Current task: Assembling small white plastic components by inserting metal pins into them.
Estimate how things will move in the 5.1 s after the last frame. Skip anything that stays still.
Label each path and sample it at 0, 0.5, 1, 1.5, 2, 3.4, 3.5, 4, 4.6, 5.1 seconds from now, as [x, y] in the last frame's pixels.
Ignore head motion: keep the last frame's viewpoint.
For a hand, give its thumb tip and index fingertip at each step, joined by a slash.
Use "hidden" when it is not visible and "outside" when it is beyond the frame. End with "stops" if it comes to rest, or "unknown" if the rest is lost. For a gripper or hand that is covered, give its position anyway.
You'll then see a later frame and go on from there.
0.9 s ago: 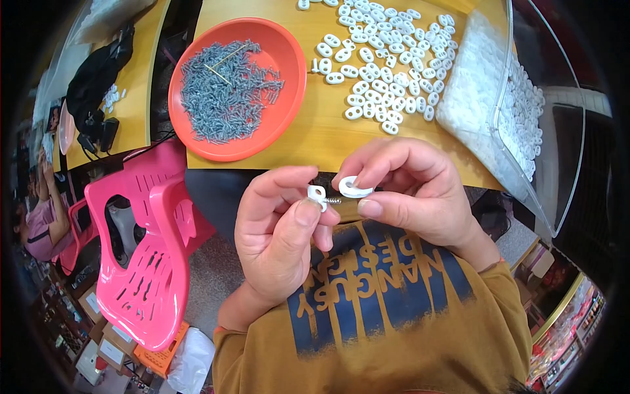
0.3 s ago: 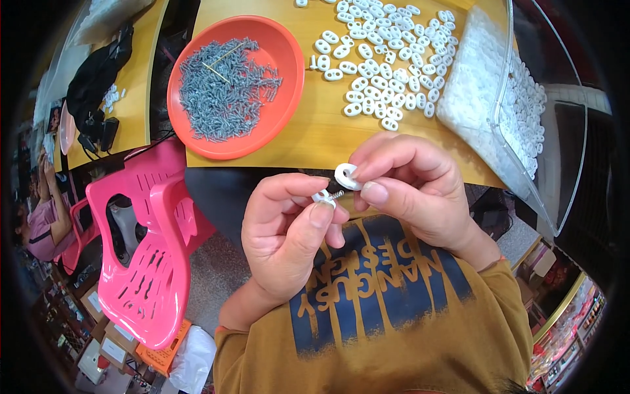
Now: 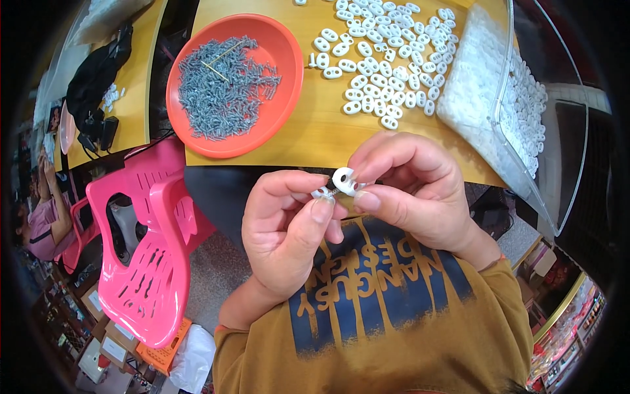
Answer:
white plastic plunger with metal spring: [324, 195] [328, 195] [327, 193] [331, 192] [339, 197] [348, 210] [350, 211] [352, 206] [355, 209] [356, 213]
white oval two-hole plastic housing: [345, 181] [345, 180] [344, 180] [347, 185] [351, 184] [354, 196] [355, 196] [356, 192] [356, 196] [357, 202]
left hand: [320, 203]/[315, 178] [325, 204]/[318, 179] [325, 206]/[318, 181] [330, 206]/[320, 177] [335, 214]/[323, 179] [341, 219]/[340, 171] [342, 219]/[340, 172] [344, 219]/[339, 167] [339, 222]/[344, 178] [344, 223]/[341, 187]
right hand: [368, 200]/[357, 174] [362, 198]/[358, 180] [357, 203]/[357, 186] [358, 198]/[351, 173] [363, 198]/[353, 177] [367, 210]/[353, 187] [368, 210]/[354, 188] [368, 201]/[355, 185] [363, 218]/[353, 183] [366, 228]/[351, 192]

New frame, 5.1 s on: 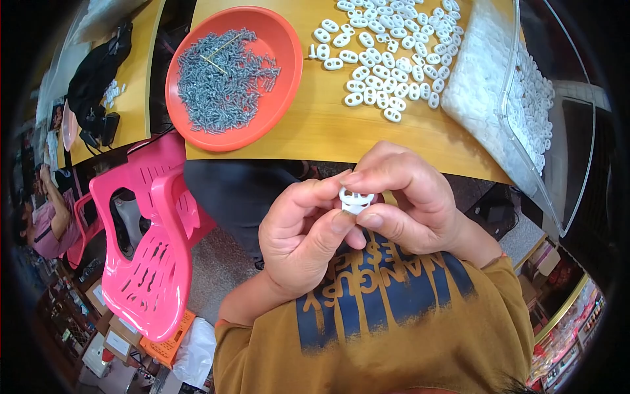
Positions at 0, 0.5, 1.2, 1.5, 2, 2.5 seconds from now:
white plastic plunger with metal spring: [354, 208] [352, 214] [340, 203] [349, 208] [351, 218] [347, 218]
white oval two-hole plastic housing: [355, 197] [354, 204] [342, 193] [347, 196] [349, 204] [345, 207]
left hand: [342, 219]/[339, 181] [340, 224]/[337, 186] [333, 220]/[329, 181] [335, 223]/[328, 181] [347, 237]/[335, 196] [342, 234]/[329, 201]
right hand: [365, 224]/[349, 186] [357, 224]/[347, 193] [348, 212]/[336, 185] [350, 220]/[340, 181] [363, 228]/[326, 182] [363, 225]/[327, 196]

